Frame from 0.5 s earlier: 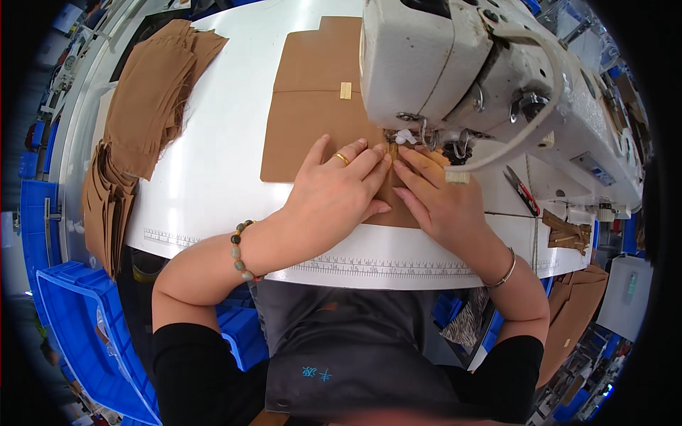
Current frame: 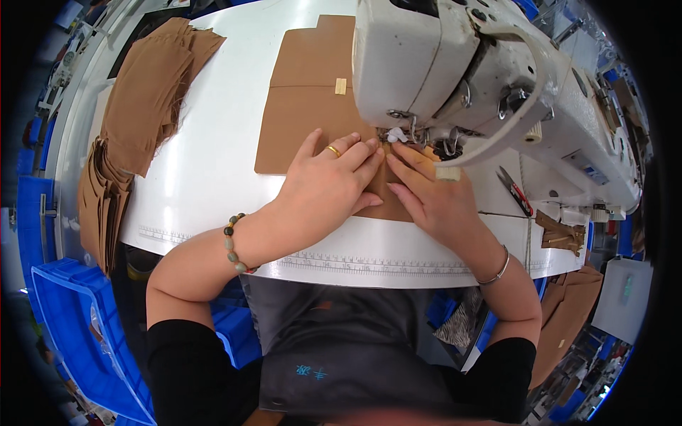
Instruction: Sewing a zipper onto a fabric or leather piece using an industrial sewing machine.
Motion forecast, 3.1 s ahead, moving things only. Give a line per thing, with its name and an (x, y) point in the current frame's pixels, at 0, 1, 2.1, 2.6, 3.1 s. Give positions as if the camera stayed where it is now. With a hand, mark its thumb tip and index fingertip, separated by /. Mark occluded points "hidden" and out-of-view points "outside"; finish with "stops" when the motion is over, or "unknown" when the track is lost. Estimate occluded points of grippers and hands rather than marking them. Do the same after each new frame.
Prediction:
brown fabric panel with zipper: (351, 122) (352, 118) (351, 110) (421, 158) (422, 151)
left hand: (373, 199)/(375, 152) (373, 191)/(377, 153) (379, 195)/(371, 157) (367, 199)/(378, 158) (353, 189)/(374, 163)
right hand: (397, 187)/(392, 158) (389, 189)/(392, 155) (411, 161)/(410, 142) (386, 214)/(388, 191) (643, 176)/(640, 174)

